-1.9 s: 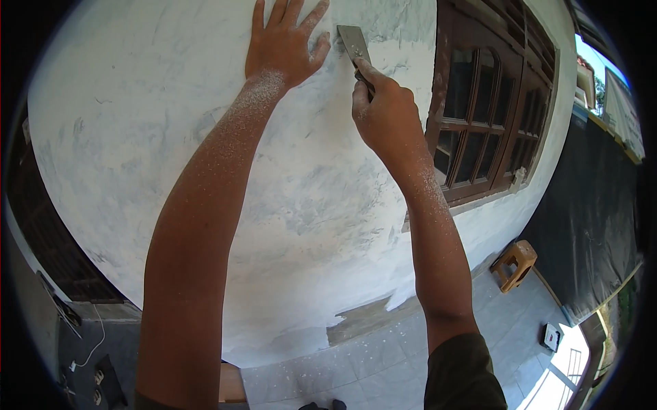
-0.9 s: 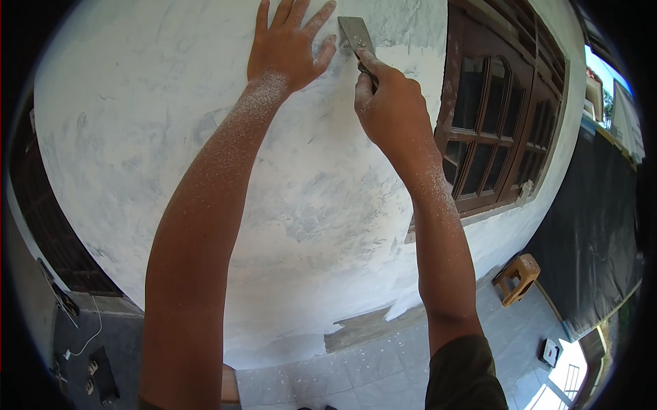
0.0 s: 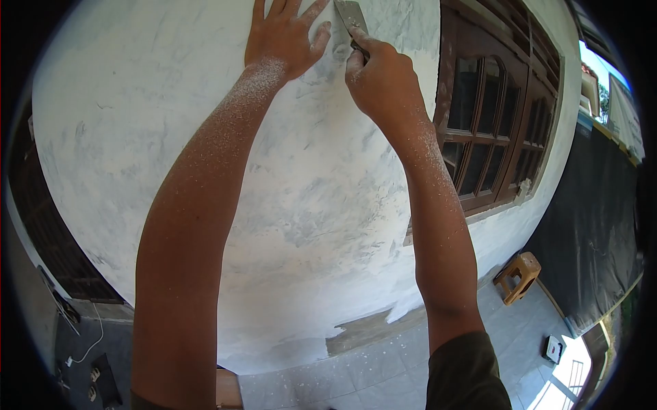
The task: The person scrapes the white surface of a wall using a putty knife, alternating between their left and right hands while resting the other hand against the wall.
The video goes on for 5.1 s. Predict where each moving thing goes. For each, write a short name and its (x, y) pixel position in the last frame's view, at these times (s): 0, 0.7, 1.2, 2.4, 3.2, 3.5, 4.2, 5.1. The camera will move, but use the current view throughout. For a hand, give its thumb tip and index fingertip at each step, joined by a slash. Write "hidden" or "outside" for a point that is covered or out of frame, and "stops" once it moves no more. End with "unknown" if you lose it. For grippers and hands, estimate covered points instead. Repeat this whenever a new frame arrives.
metal putty knife with dark handle: (356, 28) (357, 39) (355, 24) (349, 38) (353, 12) (349, 6) (354, 6) (355, 13)
right hand: (359, 56)/(356, 36) (359, 66)/(357, 48) (354, 59)/(353, 41) (352, 67)/(351, 48) (355, 44)/(352, 28) (351, 41)/(350, 23) (354, 35)/(353, 21) (356, 39)/(354, 23)

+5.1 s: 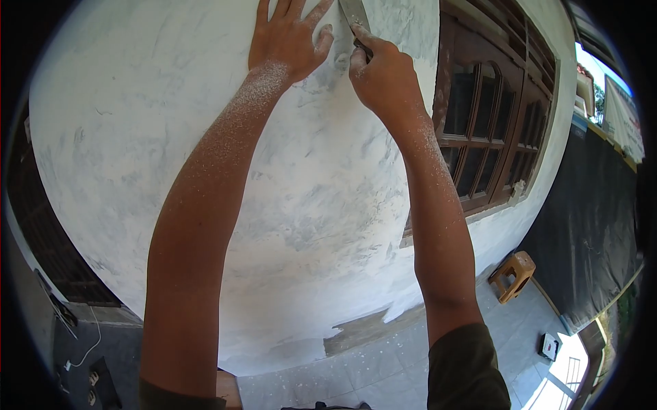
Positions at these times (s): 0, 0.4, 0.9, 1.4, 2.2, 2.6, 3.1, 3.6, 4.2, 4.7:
metal putty knife with dark handle: (358, 23) (357, 17) (356, 37) (355, 10) (359, 26) (359, 9) (360, 22) (357, 11) (355, 26) (358, 10)
right hand: (359, 50)/(356, 32) (359, 49)/(355, 29) (357, 66)/(356, 44) (357, 44)/(355, 26) (358, 53)/(356, 33) (359, 38)/(357, 18) (365, 49)/(360, 29) (359, 37)/(355, 19) (354, 50)/(352, 34) (357, 36)/(356, 17)

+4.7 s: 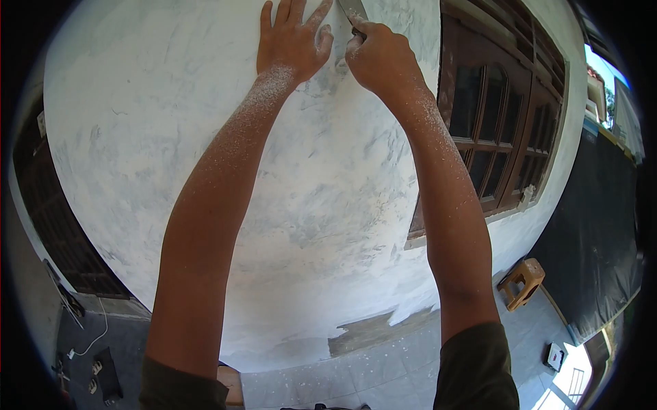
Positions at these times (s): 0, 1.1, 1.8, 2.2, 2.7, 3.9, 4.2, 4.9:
metal putty knife with dark handle: (356, 15) (356, 38) (356, 47) (354, 46) (355, 11) (347, 31) (352, 32) (350, 36)
right hand: (355, 41)/(355, 23) (357, 66)/(356, 43) (358, 78)/(355, 56) (354, 78)/(353, 59) (355, 37)/(353, 18) (347, 56)/(344, 31) (352, 59)/(349, 29) (366, 34)/(366, 4)

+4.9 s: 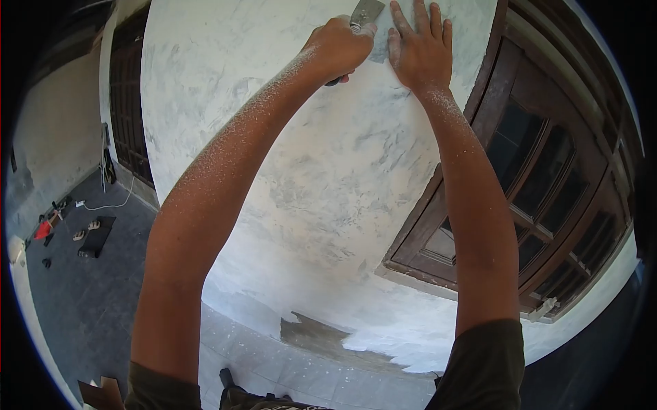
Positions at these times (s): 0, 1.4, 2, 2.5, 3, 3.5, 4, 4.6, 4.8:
metal putty knife with dark handle: (359, 25) (364, 11) (373, 1) (368, 18) (367, 26) outside (366, 13) outside outside
left hand: (369, 34)/(356, 39) (374, 31)/(357, 28) (375, 21)/(357, 14) (374, 43)/(358, 33) (368, 46)/(352, 30) (379, 24)/(362, 24) (367, 30)/(354, 23) (377, 31)/(365, 20) (377, 24)/(365, 13)

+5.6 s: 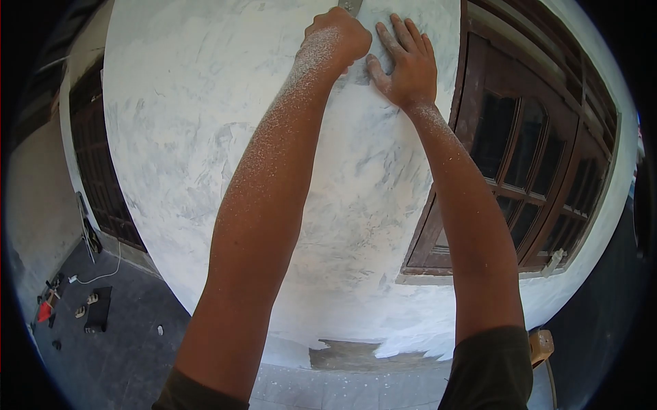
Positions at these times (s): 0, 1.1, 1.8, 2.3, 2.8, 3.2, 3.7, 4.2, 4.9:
metal putty knife with dark handle: (348, 8) (350, 15) (348, 24) (345, 40) (345, 65) (344, 71) (347, 43) (347, 91) (347, 72)
left hand: (360, 38)/(341, 34) (365, 36)/(347, 47) (366, 52)/(349, 74) (359, 64)/(345, 84) (356, 84)/(342, 101) (354, 89)/(343, 105) (363, 67)/(348, 89) (351, 111)/(335, 125) (356, 92)/(340, 107)

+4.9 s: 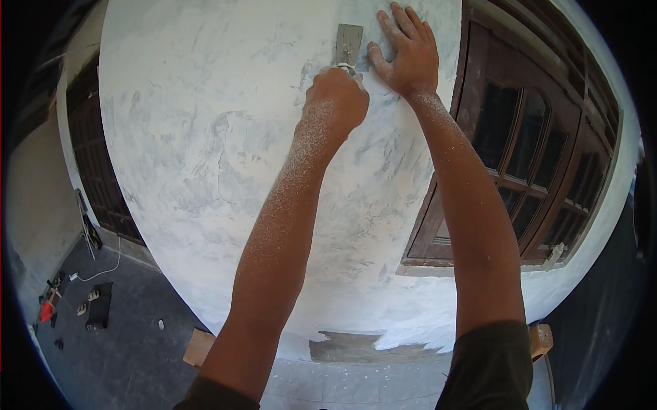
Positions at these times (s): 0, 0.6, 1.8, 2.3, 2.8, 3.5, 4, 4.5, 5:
metal putty knife with dark handle: (346, 58) (345, 20) (342, 28) (341, 65) (342, 46) (345, 48) (344, 16) (342, 66) (344, 36)
left hand: (355, 79)/(339, 94) (358, 44)/(346, 64) (358, 54)/(341, 75) (352, 83)/(332, 96) (356, 65)/(342, 87) (356, 70)/(340, 86) (361, 40)/(345, 63) (347, 85)/(328, 93) (356, 57)/(343, 76)

